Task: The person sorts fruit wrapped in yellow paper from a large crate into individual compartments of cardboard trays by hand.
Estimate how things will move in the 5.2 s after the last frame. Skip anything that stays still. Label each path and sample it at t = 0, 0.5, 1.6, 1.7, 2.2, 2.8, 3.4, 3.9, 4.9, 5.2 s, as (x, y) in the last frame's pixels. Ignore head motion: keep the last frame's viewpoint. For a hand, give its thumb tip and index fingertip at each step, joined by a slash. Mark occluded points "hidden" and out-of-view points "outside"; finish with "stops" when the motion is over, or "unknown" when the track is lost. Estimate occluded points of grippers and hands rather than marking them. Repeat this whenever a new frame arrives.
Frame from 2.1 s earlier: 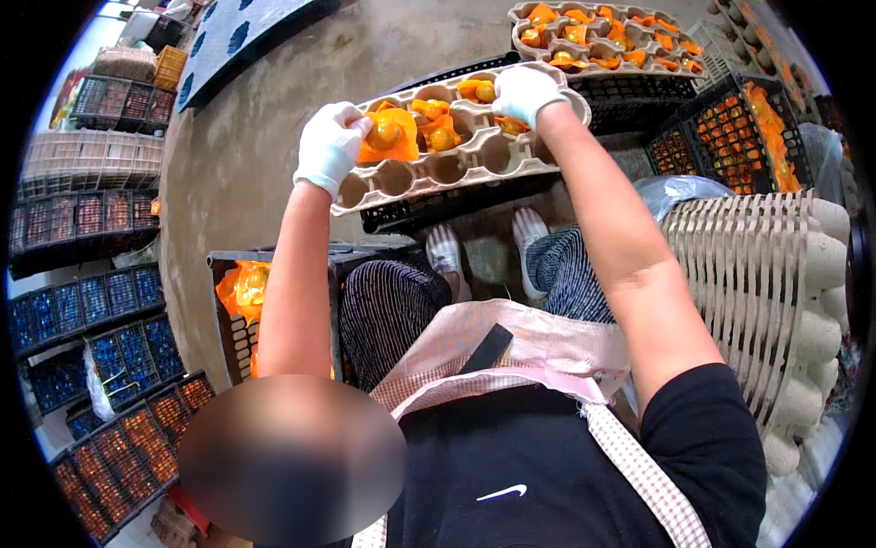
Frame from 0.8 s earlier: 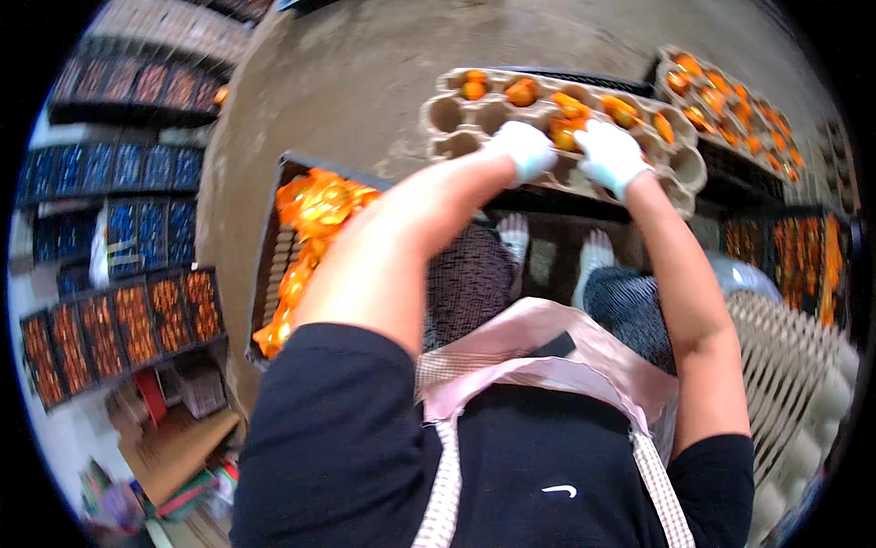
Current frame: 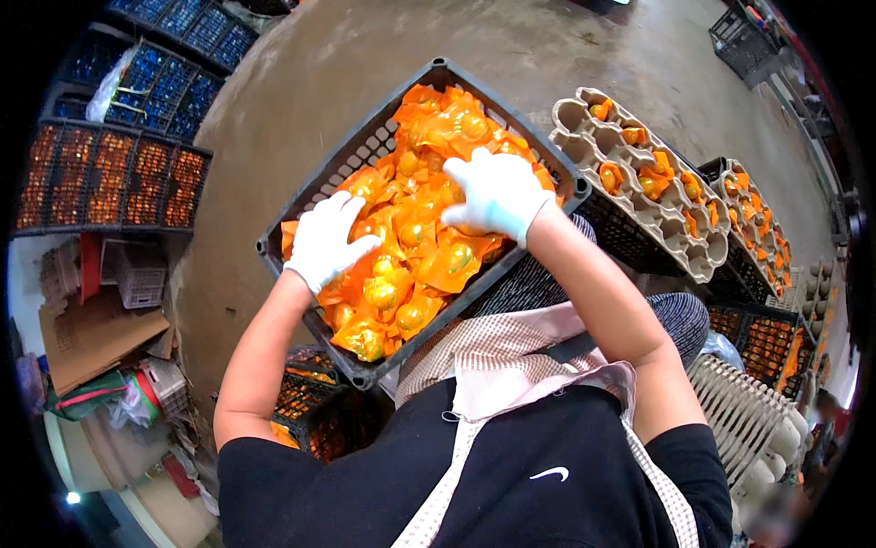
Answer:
fruit in orange-yellow wrapper: hidden hidden (750, 237) (752, 247) hidden hidden (714, 246) stops
fruit in orange-yellow wrapper: hidden hidden (736, 264) (737, 272) hidden hidden (719, 281) (710, 274) (691, 261) (691, 261)
fruit in orange-yellow wrapper: hidden hidden hidden hidden hidden hidden (324, 195) (326, 187) (453, 197) (579, 198)
left hand: (374, 239)/(357, 202) (370, 324)/(340, 248) (416, 243)/(400, 185) (416, 244)/(403, 189) (394, 238)/(388, 216) (409, 241)/(394, 216) (335, 186)/(327, 171) (306, 164)/(330, 160) (429, 173)/(461, 170) (459, 176)/(451, 157)
right hand: (461, 211)/(465, 177) (482, 228)/(457, 192) (749, 238)/(749, 224) (746, 243)/(748, 232) (711, 243)/(712, 239) (700, 237)/(701, 235) (714, 275)/(724, 273) (686, 251)/(684, 249) (462, 221)/(474, 185) (603, 210)/(589, 183)

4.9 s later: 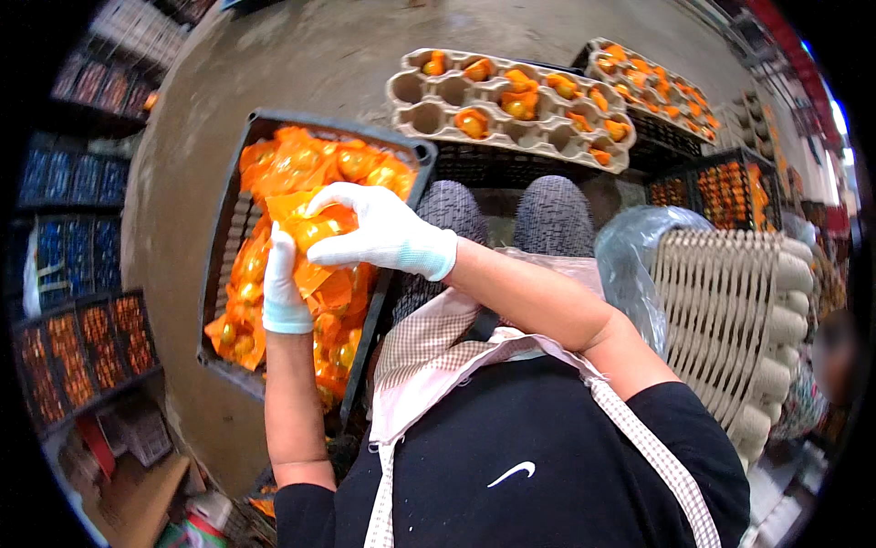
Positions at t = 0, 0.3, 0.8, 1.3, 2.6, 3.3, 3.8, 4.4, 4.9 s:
fruit in orange-yellow wrapper: (312, 233) (416, 169) (476, 179) (486, 223) (344, 408) (269, 508) hidden hidden hidden
fruit in orange-yellow wrapper: hidden hidden hidden hidden hidden hidden (338, 223) (369, 210) (615, 141)
fruit in orange-yellow wrapper: hidden hidden hidden hidden hidden hidden hidden (330, 249) (375, 118)
fruit in orange-yellow wrapper: hidden hidden hidden hidden hidden hidden hidden (315, 308) (320, 182)
left hand: (280, 224)/(316, 201) (320, 206)/(309, 191) (426, 212)/(396, 158) (485, 237)/(492, 199) (334, 414)/(315, 392) (283, 504)/(252, 506) (346, 300)/(308, 248) (319, 279)/(318, 273) (343, 130)/(349, 124)
right hand: (324, 252)/(324, 212) (443, 167)/(425, 147) (506, 166)/(482, 160) (514, 201)/(505, 211) (403, 374)/(373, 378) (393, 195)/(382, 177) (349, 228)/(336, 200) (361, 234)/(351, 200) (622, 133)/(621, 117)

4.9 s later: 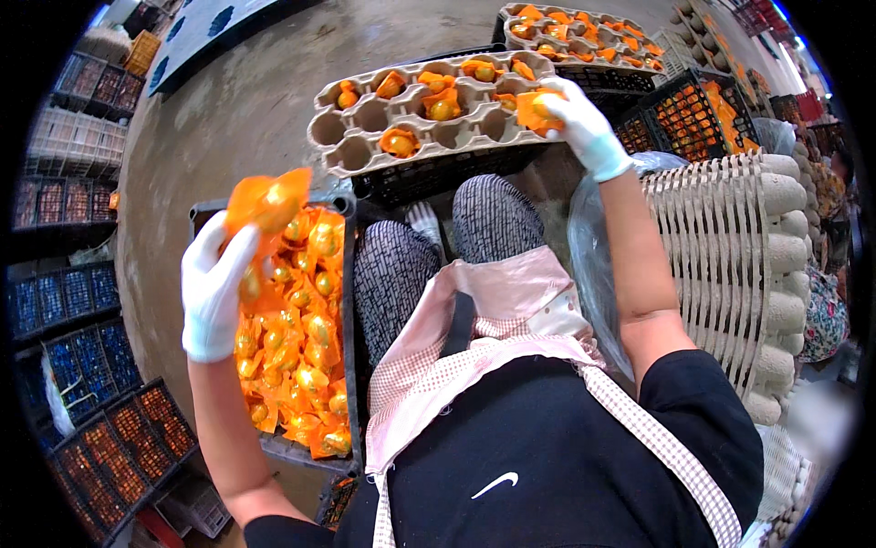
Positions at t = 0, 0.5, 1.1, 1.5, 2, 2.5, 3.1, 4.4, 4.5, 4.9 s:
fruit in orange-yellow wrapper: (539, 111) (492, 132) stops
fruit in orange-yellow wrapper: (274, 203) (459, 138) (392, 104) (426, 109) (439, 136) hidden hidden (448, 138) stops
fruit in orange-yellow wrapper: (249, 281) (303, 187) (353, 123) (383, 116) (384, 123) (367, 114) (377, 122) stops
fruit in orange-yellow wrapper: hidden hidden hidden hidden hidden hidden hidden (334, 99) (323, 125) (328, 131)
left hand: (248, 230)/(256, 216) (445, 142)/(439, 144) (375, 86)/(374, 93) (405, 90)/(408, 92) (373, 95)/(362, 97) (299, 128)/(306, 114) (258, 283)/(228, 262) (381, 273)/(366, 240) (385, 273)/(368, 239) (299, 278)/(282, 263)
right hand: (543, 101)/(538, 83) (498, 128)/(497, 131) (477, 120)/(477, 107) (420, 121)/(417, 99) (446, 139)/(450, 132) (393, 136)/(380, 126) (383, 114)/(383, 109) (345, 105)/(354, 92) (334, 126)/(341, 117) (334, 135)/(336, 132)

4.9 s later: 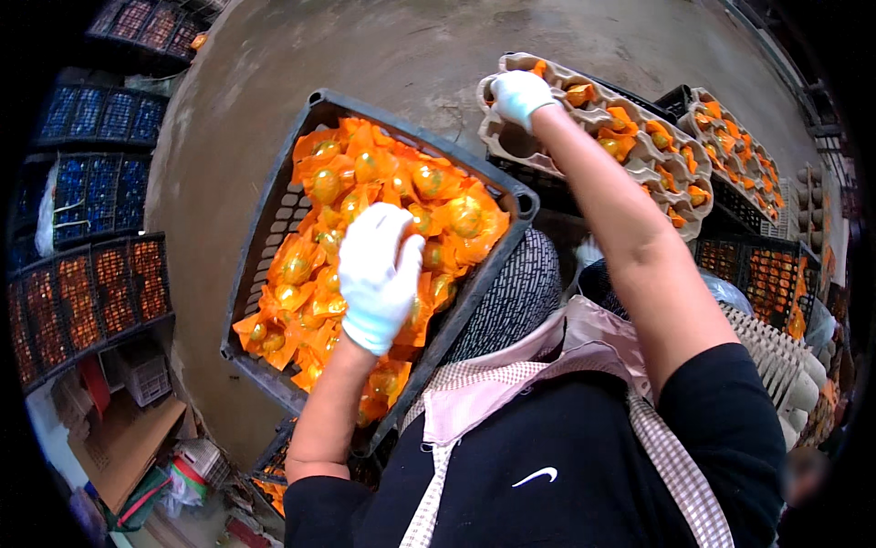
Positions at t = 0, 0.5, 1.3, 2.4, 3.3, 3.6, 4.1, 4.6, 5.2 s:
cardboard compartment tray: (609, 145) (609, 145) (609, 145) (609, 145) (606, 149) (576, 142) (618, 147) (611, 144) (749, 155)
fruit in orange-yellow wrapper: hidden hidden (350, 264) hidden (556, 147) stops
left hand: (421, 242)/(412, 216) (416, 203)/(390, 188) (359, 250)/(356, 242) (510, 279)/(513, 246) (487, 98)/(464, 99) (471, 100)/(448, 84) (474, 101)/(486, 93) (440, 93)/(448, 81) (697, 94)/(692, 89)
right hand: (498, 102)/(498, 100) (557, 138)/(560, 132) (553, 159)/(539, 143) (489, 144)/(490, 141) (675, 211)/(679, 209) (643, 195)/(645, 192) (675, 199)/(683, 200) (684, 199)/(678, 206) (796, 209)/(794, 212)

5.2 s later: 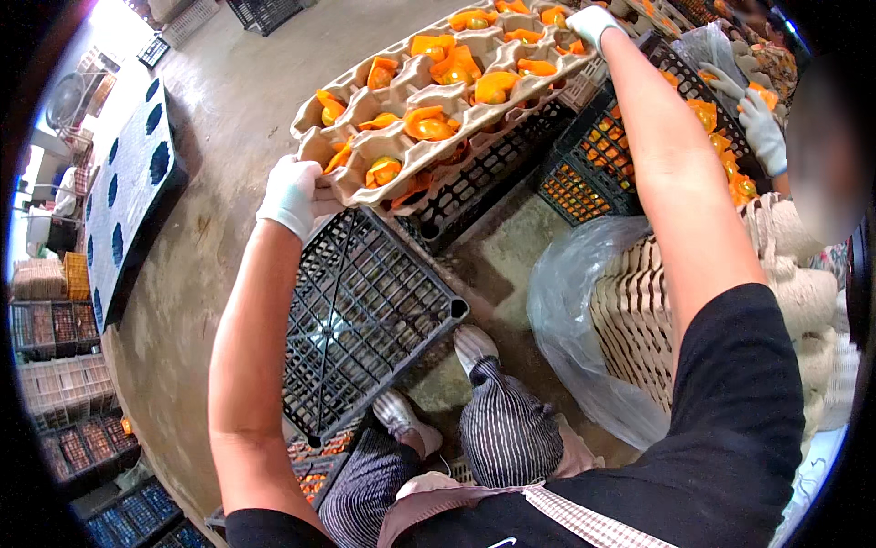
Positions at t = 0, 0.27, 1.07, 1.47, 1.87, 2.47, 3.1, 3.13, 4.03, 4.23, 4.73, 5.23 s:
cardboard compartment tray: (449, 93) (441, 97) (438, 74) stops
cardboard compartment tray: (801, 288) (801, 288) (801, 288) (790, 345) (804, 400) hidden (819, 381) (821, 382) outside (260, 442) (317, 345) (322, 322)
left hand: (318, 165)/(317, 160) (318, 161)/(313, 161) (696, 336)/(670, 262) (803, 275)/(782, 196) (834, 333)/(836, 257) unknown
right hand: (570, 28)/(574, 32) (550, 13)/(555, 12) unknown

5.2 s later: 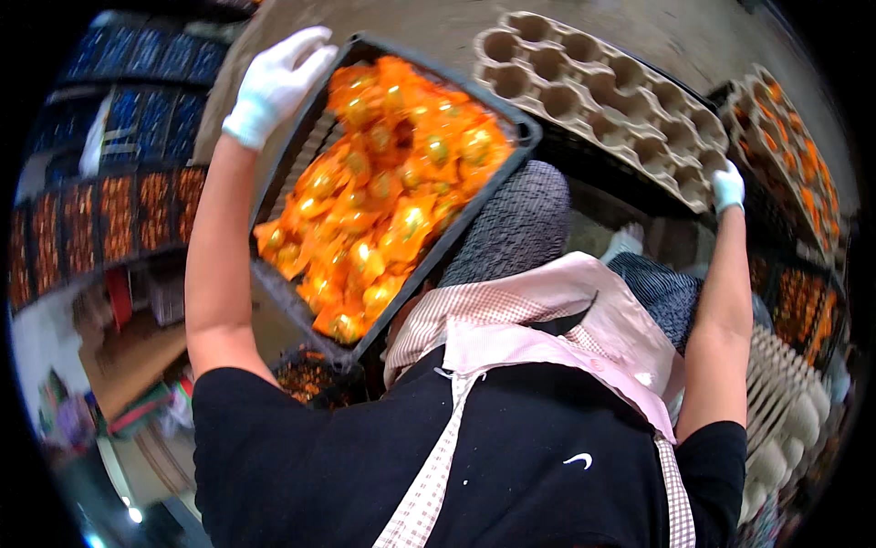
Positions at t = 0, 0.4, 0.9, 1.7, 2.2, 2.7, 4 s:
fruit in orange-yellow wrapper: hidden hidden hidden hidden (384, 125) (293, 275) hidden
left hand: (326, 54)/(323, 35) (329, 333)/(286, 287) (368, 298)/(326, 239) (321, 221)/(311, 207) (395, 134)/(376, 113) (305, 273)/(295, 263) (304, 425)/(288, 423)
right hand: (712, 165)/(712, 155) (701, 108)/(712, 94) (442, 154)/(445, 107) (415, 205)/(424, 172) (411, 198)/(417, 175) (397, 197)/(413, 146) (406, 179)/(416, 142)

